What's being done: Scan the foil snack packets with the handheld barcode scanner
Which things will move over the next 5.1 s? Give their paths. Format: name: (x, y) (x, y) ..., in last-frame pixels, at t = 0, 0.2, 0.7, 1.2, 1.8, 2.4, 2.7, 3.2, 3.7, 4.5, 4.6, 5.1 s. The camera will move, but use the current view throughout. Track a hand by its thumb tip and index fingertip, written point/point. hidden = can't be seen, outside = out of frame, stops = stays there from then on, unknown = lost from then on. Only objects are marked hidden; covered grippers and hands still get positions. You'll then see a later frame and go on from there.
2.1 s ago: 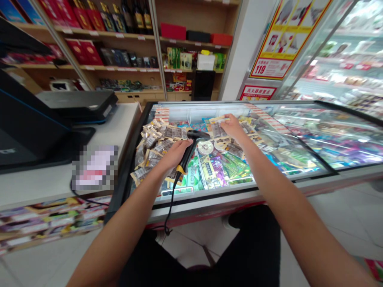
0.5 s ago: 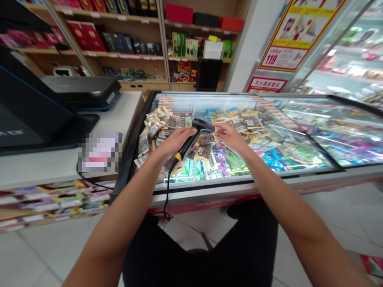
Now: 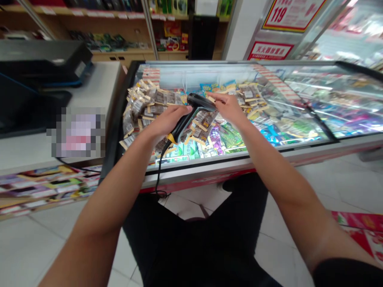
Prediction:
black and yellow barcode scanner: (189, 116) (188, 115) (187, 112) (188, 105) (182, 104) (188, 113) (187, 112) (181, 107) (177, 107) (185, 114) stops
gold-edged foil snack packet: (205, 118) (206, 118) (210, 117) (214, 111) (211, 110) (215, 113) (215, 113) (254, 123) (282, 138) stops
gold-edged foil snack packet: (200, 133) (200, 133) (200, 133) (200, 133) (200, 133) (200, 133) (200, 133) (200, 133) (202, 130) (208, 104) (207, 105) (231, 97)
left hand: (193, 107)/(190, 120) (191, 106)/(189, 118) (184, 104)/(190, 119) (177, 100)/(191, 111) (178, 92)/(186, 107) (189, 99)/(193, 116) (187, 100)/(191, 117) (178, 91)/(185, 109) (174, 92)/(182, 112) (189, 103)/(190, 118) (189, 104)/(190, 119) (186, 101)/(188, 117)
right hand: (213, 101)/(206, 95) (212, 101)/(205, 96) (216, 96)/(209, 94) (220, 96)/(221, 87) (210, 102)/(211, 106) (220, 95)/(218, 107) (219, 95)/(222, 108) (254, 109)/(255, 109) (197, 135)/(204, 125) (207, 112)/(203, 92) (206, 113)/(202, 92) (237, 102)/(230, 86)

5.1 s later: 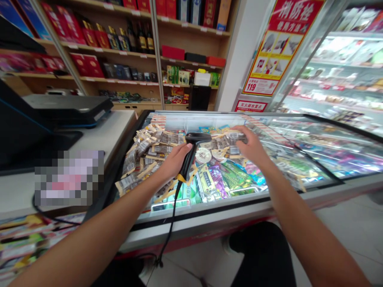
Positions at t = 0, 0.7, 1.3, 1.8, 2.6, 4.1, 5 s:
black and yellow barcode scanner: (190, 154) (181, 146) (179, 147) (181, 148) (180, 148) (180, 150) (173, 140)
gold-edged foil snack packet: hidden hidden (199, 148) (202, 146) (207, 142) (211, 148) (234, 160)
left hand: (193, 143)/(194, 156) (181, 133)/(185, 150) (182, 135)/(183, 151) (185, 138)/(184, 153) (183, 137)/(183, 154) (185, 139)/(185, 154) (174, 127)/(179, 142)
right hand: (238, 144)/(229, 131) (200, 159)/(200, 156) (200, 139)/(200, 135) (204, 136)/(201, 133) (207, 135)/(204, 132) (211, 140)/(211, 139) (230, 150)/(230, 152)

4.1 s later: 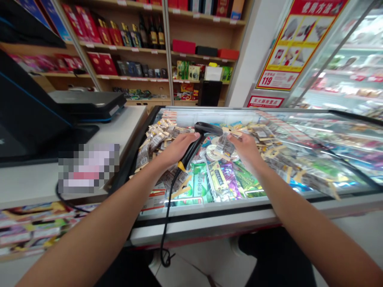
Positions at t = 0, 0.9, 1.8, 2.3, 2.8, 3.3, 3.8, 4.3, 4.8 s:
black and yellow barcode scanner: (194, 144) (188, 134) (188, 135) (190, 139) (194, 144) (195, 143) (190, 139) (182, 131) (179, 129)
gold-edged foil snack packet: (226, 144) (252, 158) hidden hidden hidden hidden hidden hidden hidden
gold-edged foil snack packet: hidden hidden (190, 171) (220, 139) (222, 142) (225, 140) (230, 143) hidden hidden
gold-edged foil snack packet: hidden hidden hidden hidden hidden hidden hidden (179, 173) (196, 146)
left hand: (201, 133)/(199, 149) (189, 120)/(193, 136) (188, 118)/(193, 140) (192, 125)/(194, 142) (199, 132)/(199, 150) (199, 130)/(202, 145) (193, 123)/(196, 139) (181, 111)/(190, 128) (180, 114)/(187, 130)
right hand: (226, 136)/(225, 135) (248, 147)/(246, 149) (190, 177)/(195, 172) (221, 127)/(221, 128) (224, 129)/(223, 129) (228, 127)/(224, 128) (230, 132)/(228, 136) (177, 178)/(173, 155) (191, 154)/(195, 142)

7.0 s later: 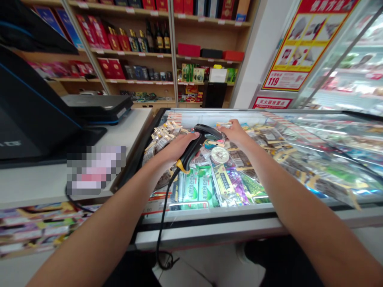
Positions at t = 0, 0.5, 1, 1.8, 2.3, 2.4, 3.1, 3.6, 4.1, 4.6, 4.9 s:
black and yellow barcode scanner: (193, 146) (178, 130) (180, 131) (189, 139) (192, 143) (192, 141) (178, 131) (181, 135) (192, 141) (187, 137) (176, 129)
gold-edged foil snack packet: (220, 132) (229, 137) hidden hidden hidden hidden hidden hidden hidden hidden hidden
gold-edged foil snack packet: hidden hidden (190, 149) (217, 131) (221, 126) (221, 129) hidden hidden hidden hidden hidden
gold-edged foil snack packet: hidden hidden hidden hidden hidden hidden (192, 139) (202, 136) (214, 135) (226, 119) hidden
left hand: (199, 133)/(199, 150) (180, 112)/(187, 127) (180, 114)/(188, 128) (189, 123)/(198, 138) (195, 126)/(202, 141) (193, 124)/(200, 139) (178, 112)/(187, 126) (183, 118)/(190, 131) (195, 125)/(198, 144) (190, 120)/(194, 136) (176, 109)/(184, 123)
right hand: (217, 127)/(224, 122) (222, 131)/(230, 120) (189, 154)/(185, 146) (225, 120)/(219, 121) (229, 120)/(222, 120) (230, 120)/(222, 120) (191, 139)/(195, 132) (203, 140)/(206, 135) (215, 129)/(215, 126) (230, 122)/(230, 122) (226, 125)/(229, 122)

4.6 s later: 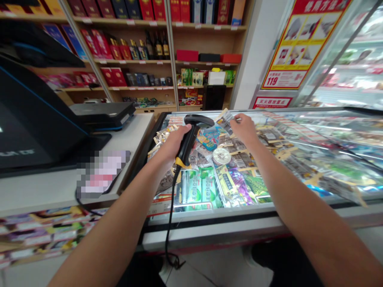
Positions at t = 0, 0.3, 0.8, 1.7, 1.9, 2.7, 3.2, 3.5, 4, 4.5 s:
black and yellow barcode scanner: (189, 140) (178, 133) (178, 134) (186, 142) (181, 138) (177, 138) (185, 142) (186, 143) (184, 140) (170, 134)
gold-edged foil snack packet: hidden hidden (188, 155) (210, 142) (222, 131) hidden hidden hidden hidden hidden
gold-edged foil snack packet: hidden hidden hidden hidden hidden (191, 139) (206, 130) (208, 131) hidden hidden
left hand: (191, 123)/(196, 139) (177, 114)/(186, 127) (178, 116)/(187, 128) (186, 128)/(193, 137) (180, 124)/(188, 133) (176, 125)/(183, 133) (186, 129)/(191, 138) (187, 128)/(192, 138) (185, 125)/(191, 137) (167, 119)/(178, 126)
right hand: (229, 123)/(230, 124) (226, 127)/(229, 124) (182, 162)/(188, 153) (212, 152)/(213, 145) (226, 131)/(227, 129) (192, 140)/(194, 141) (207, 132)/(209, 132) (209, 129)/(210, 130) (217, 127)/(222, 121) (180, 144)/(183, 139)

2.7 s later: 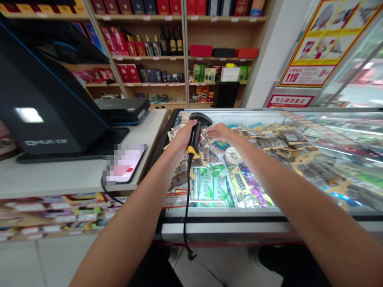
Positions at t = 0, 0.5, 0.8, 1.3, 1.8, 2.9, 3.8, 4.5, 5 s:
black and yellow barcode scanner: (195, 134) (203, 138) (203, 139) (202, 136) (188, 129) (197, 134) (192, 130) (191, 129) (195, 135)
gold-edged foil snack packet: (205, 136) (222, 127) (223, 129) hidden hidden hidden hidden hidden hidden
gold-edged foil snack packet: hidden hidden hidden hidden (198, 136) (235, 121) (246, 141) (246, 141) hidden
gold-edged foil snack packet: hidden hidden hidden hidden hidden hidden hidden (198, 158) (217, 142)
left hand: (195, 121)/(201, 129) (205, 125)/(209, 135) (206, 124)/(210, 135) (204, 121)/(209, 134) (186, 114)/(196, 122) (199, 118)/(205, 130) (194, 109)/(201, 127) (191, 109)/(198, 128) (200, 120)/(201, 135)
right hand: (206, 137)/(208, 138) (223, 129)/(225, 130) (225, 127)/(226, 128) (233, 125)/(238, 119) (194, 140)/(197, 136) (244, 108)/(227, 120) (235, 114)/(234, 128) (201, 169)/(202, 151) (225, 139)/(215, 127)

